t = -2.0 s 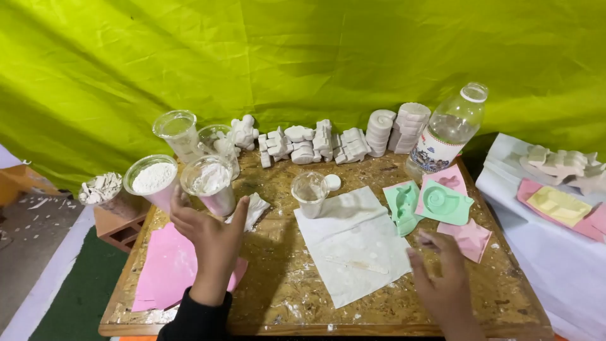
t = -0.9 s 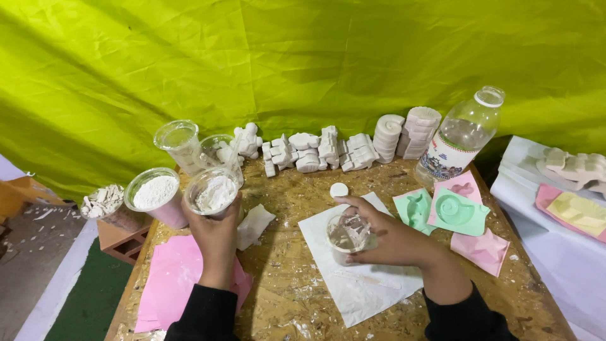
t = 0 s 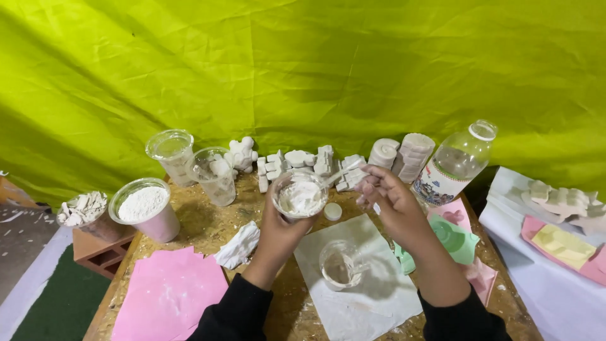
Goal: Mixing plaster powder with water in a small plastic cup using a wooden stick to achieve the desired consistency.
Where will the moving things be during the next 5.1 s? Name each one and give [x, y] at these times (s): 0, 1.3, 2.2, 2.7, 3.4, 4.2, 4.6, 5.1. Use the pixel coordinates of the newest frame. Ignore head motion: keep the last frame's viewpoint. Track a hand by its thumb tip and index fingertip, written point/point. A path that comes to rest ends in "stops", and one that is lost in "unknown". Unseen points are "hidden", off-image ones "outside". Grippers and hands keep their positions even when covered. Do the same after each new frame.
large clear plastic cup of plaster powder: [300, 198] [317, 216] [310, 210] [310, 211] [316, 216] [318, 217] [317, 216] [309, 210]
clear plastic scooping spoon: [335, 176] [349, 198] [370, 213] [357, 232] [334, 212] [342, 204] [344, 200] [368, 216]
left hand: [324, 213]/[290, 177] [334, 236]/[316, 194] [328, 226]/[306, 189] [327, 227]/[306, 190] [333, 235]/[310, 195] [332, 238]/[313, 194] [336, 235]/[318, 194] [328, 228]/[302, 187]
right hand: [368, 187]/[362, 168] [357, 191]/[351, 189] [388, 184]/[379, 182] [371, 218]/[361, 219] [338, 213]/[333, 211] [349, 193]/[343, 198] [372, 181]/[365, 186] [390, 189]/[381, 195]

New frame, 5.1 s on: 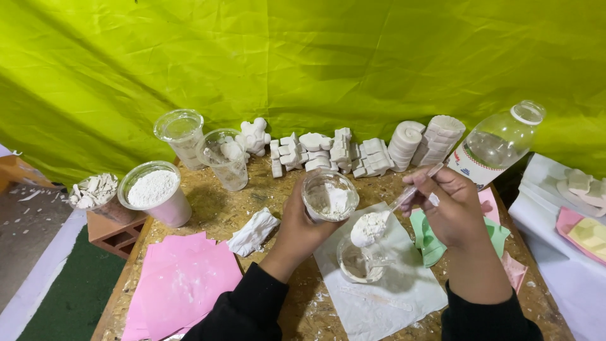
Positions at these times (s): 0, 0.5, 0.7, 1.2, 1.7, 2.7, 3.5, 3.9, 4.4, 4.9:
large clear plastic cup of plaster powder: [329, 198] [330, 198] [333, 201] [336, 204] [334, 202] [335, 203] [322, 195] [322, 195] [328, 198] [290, 185]
clear plastic scooping spoon: [393, 206] [381, 230] [398, 202] [353, 207] [358, 199] [370, 190] [380, 222] [379, 228] [393, 194] [223, 177]
left hand: [349, 218]/[322, 172] [348, 217]/[322, 171] [353, 222]/[331, 175] [352, 227]/[331, 180] [346, 223]/[324, 178] [355, 224]/[333, 178] [344, 213]/[314, 170] [345, 214]/[315, 170] [350, 221]/[319, 172] [318, 194]/[271, 161]
right hand: [420, 177]/[408, 183] [405, 206]/[392, 217] [431, 190]/[416, 191] [352, 211]/[349, 207] [362, 195]/[357, 197] [403, 166]/[396, 178] [392, 197]/[386, 208] [396, 209]/[387, 222] [438, 170]/[423, 173] [402, 173]/[400, 154]

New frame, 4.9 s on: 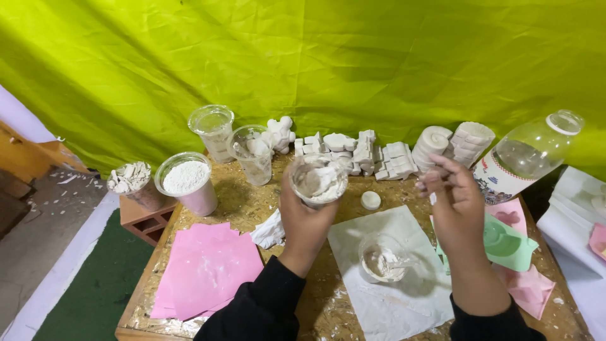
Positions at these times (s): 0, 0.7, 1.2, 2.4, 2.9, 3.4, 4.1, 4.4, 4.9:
large clear plastic cup of plaster powder: [318, 183] [252, 179] [248, 184] stops
small clear plastic mixing cup: [383, 260] [383, 260] [383, 260] [379, 239] [377, 235] stops
clear water bottle with patterned label: [520, 159] [520, 159] [530, 165] [492, 172] [456, 184] [446, 184] [442, 186] stops
left hand: [345, 194]/[302, 159] [276, 182]/[216, 179] [306, 197]/[265, 182] [394, 270]/[393, 225] [394, 265]/[391, 218] stops
right hand: [431, 178]/[430, 160] [529, 165]/[581, 172] [488, 165]/[571, 168] [458, 182]/[525, 156] [423, 198]/[484, 169] [426, 192]/[452, 178] [430, 191]/[446, 183] [428, 193]/[446, 182] [422, 199]/[449, 181]

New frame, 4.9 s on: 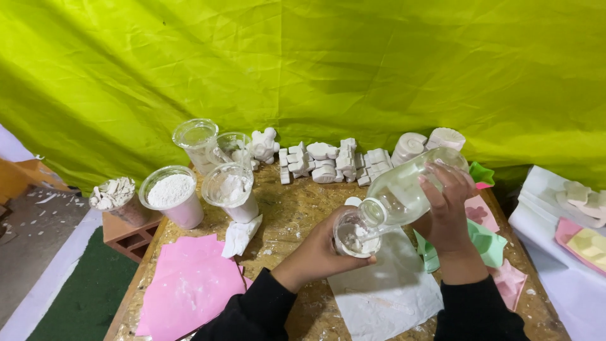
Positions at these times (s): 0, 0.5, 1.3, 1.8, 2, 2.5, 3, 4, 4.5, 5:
small clear plastic mixing cup: [357, 235] [357, 234] [367, 245] [357, 228] [345, 216] [348, 222] stops
clear water bottle with patterned label: [415, 188] [410, 189] [453, 167] stops
small translucent stirring stick: [377, 234] [377, 234] [377, 234] [377, 234] [370, 204] [357, 219] [373, 218] [365, 225] [366, 231] [367, 223]
left hand: [374, 262]/[371, 217] [375, 260]/[369, 212] [379, 274]/[379, 223] [374, 253]/[358, 204] [372, 234]/[348, 195] [364, 239]/[351, 202] [367, 245]/[356, 204] [367, 243]/[354, 203] [368, 244]/[357, 206] [365, 238]/[355, 200]
right hand: [400, 200]/[422, 182] [394, 206]/[422, 178] [423, 172]/[480, 157] [441, 178]/[467, 158] [370, 210]/[376, 186] [365, 235]/[364, 227] [377, 226]/[379, 217] [365, 231]/[361, 226] [356, 233]/[356, 235] [363, 224]/[365, 225]

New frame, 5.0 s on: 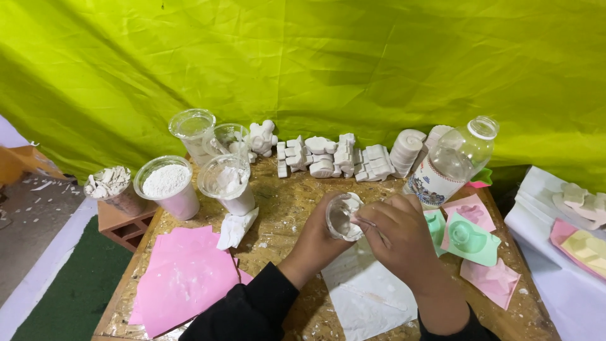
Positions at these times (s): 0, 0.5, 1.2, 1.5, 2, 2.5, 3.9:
small translucent stirring stick: [362, 220] [371, 208] [353, 219] [354, 230] [360, 220] [380, 205] [359, 225]
left hand: [361, 235]/[351, 196] [362, 230]/[353, 200] [362, 232]/[354, 200] [358, 233]/[350, 205] [361, 235]/[350, 199] [364, 235]/[356, 202] [365, 236]/[356, 208]
right hand: [359, 220]/[360, 221] [359, 217]/[362, 209] [360, 226]/[355, 223] [351, 227]/[349, 227] [362, 219]/[360, 221] [369, 211]/[375, 205] [360, 222]/[359, 226]

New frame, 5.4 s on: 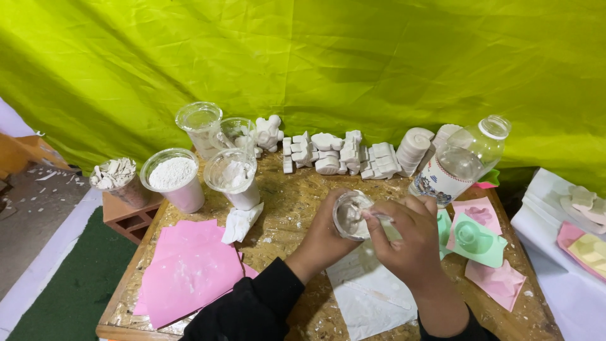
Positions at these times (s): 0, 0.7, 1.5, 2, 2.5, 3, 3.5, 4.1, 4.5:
small translucent stirring stick: [373, 214] [380, 214] [385, 207] [384, 214] [370, 225] [373, 218] [364, 232] [371, 229] [399, 215]
left hand: [369, 236]/[356, 193] [375, 240]/[360, 212] [374, 238]/[361, 201] [373, 233]/[361, 209] [374, 234]/[361, 213] [373, 234]/[364, 215] [377, 240]/[365, 219] [375, 244]/[366, 221] [380, 251]/[370, 212]
right hand: [369, 215]/[372, 212] [374, 217]/[375, 216] [376, 213]/[382, 205] [375, 217]/[379, 212] [369, 227]/[366, 224] [362, 225]/[365, 220] [359, 232]/[360, 231] [365, 234]/[362, 232] [396, 214]/[396, 213]

